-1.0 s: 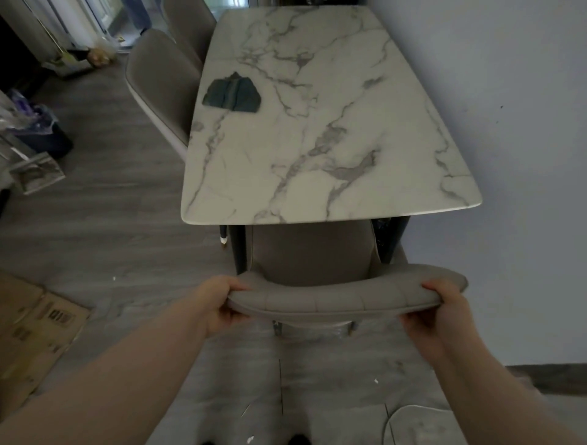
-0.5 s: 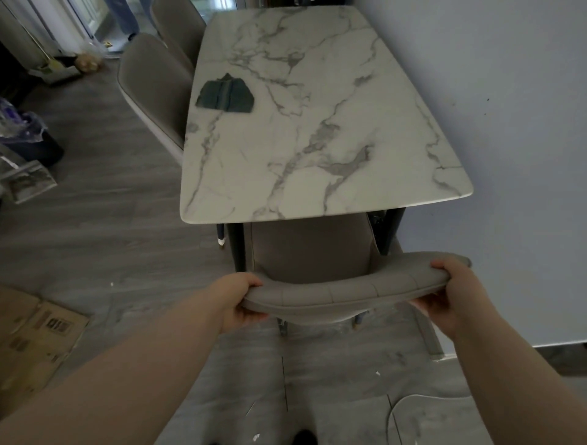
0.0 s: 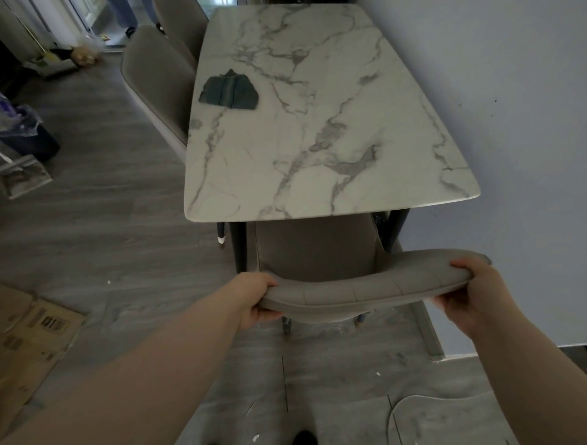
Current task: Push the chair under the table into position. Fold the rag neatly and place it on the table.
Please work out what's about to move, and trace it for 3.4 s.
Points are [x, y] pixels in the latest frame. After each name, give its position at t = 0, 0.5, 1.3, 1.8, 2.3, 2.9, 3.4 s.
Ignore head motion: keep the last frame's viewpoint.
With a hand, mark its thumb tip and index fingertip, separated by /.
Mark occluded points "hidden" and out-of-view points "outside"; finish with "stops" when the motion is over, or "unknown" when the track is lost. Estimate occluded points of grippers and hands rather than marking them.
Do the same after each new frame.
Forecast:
gray upholstered chair: [339, 273] [352, 267] stops
dark green rag: [229, 91] [229, 91] [229, 91] [229, 91] [229, 79] [230, 67] [229, 97]
left hand: [279, 287]/[274, 290] [232, 277]/[236, 277] [100, 41]/[107, 42] [183, 29]/[196, 37] [205, 61]/[231, 65] [216, 51]/[230, 54] [228, 73]/[241, 73]
right hand: [445, 260]/[440, 256] [397, 203]/[452, 175] [166, 83]/[178, 81] [206, 88]/[226, 75] [199, 65]/[215, 60] [213, 63]/[222, 56] [236, 79]/[252, 76]

